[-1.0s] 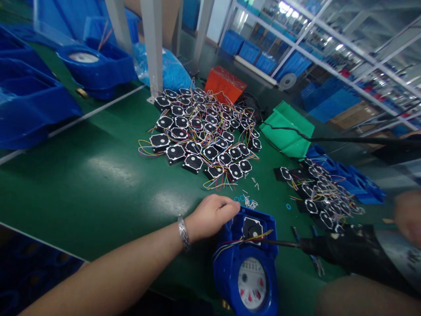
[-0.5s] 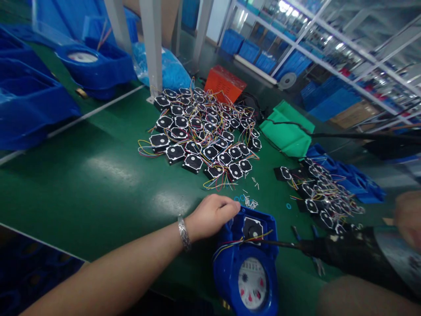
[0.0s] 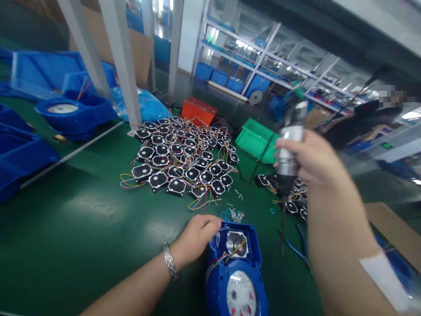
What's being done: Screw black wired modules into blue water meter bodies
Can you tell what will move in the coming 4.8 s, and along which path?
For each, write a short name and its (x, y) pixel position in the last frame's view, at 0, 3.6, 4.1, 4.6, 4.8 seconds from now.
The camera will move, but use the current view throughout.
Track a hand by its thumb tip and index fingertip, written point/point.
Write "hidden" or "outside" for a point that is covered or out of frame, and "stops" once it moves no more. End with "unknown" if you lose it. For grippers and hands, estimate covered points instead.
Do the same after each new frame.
electric screwdriver: (289, 158) (247, 180) stops
blue water meter body: (237, 274) (369, 260) stops
blue water meter body: (20, 160) hidden (216, 270) (215, 272) (225, 271)
black wired module: hidden (239, 187) (228, 180) (261, 246) (272, 275)
right hand: (280, 140)/(281, 137) (240, 193)/(234, 184) (227, 181)/(231, 175) (265, 241)/(252, 236) (278, 275)/(260, 268)

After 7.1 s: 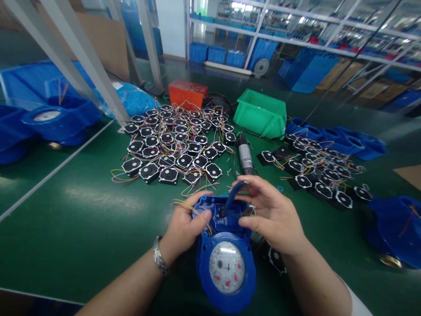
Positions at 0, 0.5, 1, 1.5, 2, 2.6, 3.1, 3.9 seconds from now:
blue-handled pliers: (236, 197) (236, 198) (264, 201) (292, 210) (312, 219) stops
black wired module: (277, 259) (277, 259) (277, 259) (277, 259) (281, 251) (294, 250) (232, 221) (233, 218)
left hand: (211, 210)/(212, 195) (211, 210)/(211, 195) (211, 211)/(211, 195) (212, 210)/(211, 194) (209, 212)/(215, 198) (246, 256)/(239, 220) (186, 233)/(184, 241) (190, 225)/(186, 231)
right hand: (237, 219)/(240, 178) (237, 219)/(241, 179) (281, 219)/(284, 169) (289, 213)/(294, 194) (273, 249)/(283, 245) (291, 252)/(287, 227) (241, 229)/(227, 215) (237, 224)/(225, 213)

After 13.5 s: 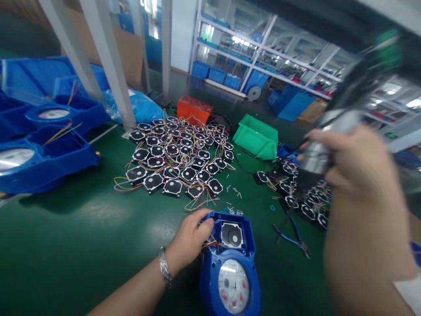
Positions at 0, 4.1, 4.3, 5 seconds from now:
electric screwdriver: (332, 136) (269, 193) stops
blue water meter body: (230, 268) (372, 256) stops
blue water meter body: (39, 160) hidden (190, 284) (245, 272)
right hand: (291, 143)/(293, 138) (288, 240)/(290, 219) (289, 242)/(286, 234) (280, 241)/(290, 219)

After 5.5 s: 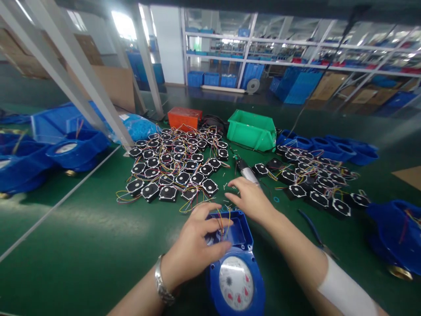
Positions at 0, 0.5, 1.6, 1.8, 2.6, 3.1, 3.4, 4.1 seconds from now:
black wired module: (210, 187) (214, 185) (240, 177) (243, 180) (252, 206) (237, 224) (233, 229) (230, 228)
left hand: (228, 243)/(233, 224) (227, 243)/(230, 239) (220, 194)/(222, 187) (212, 190)/(219, 187) (229, 238)/(209, 234) (208, 235)/(211, 241) (205, 246)/(206, 256) (207, 252)/(207, 241)
right hand: (227, 194)/(229, 187) (215, 190)/(217, 183) (241, 185)/(236, 166) (243, 188)/(239, 168) (258, 214)/(251, 198) (245, 234)/(234, 217) (240, 237)/(227, 223) (233, 236)/(224, 234)

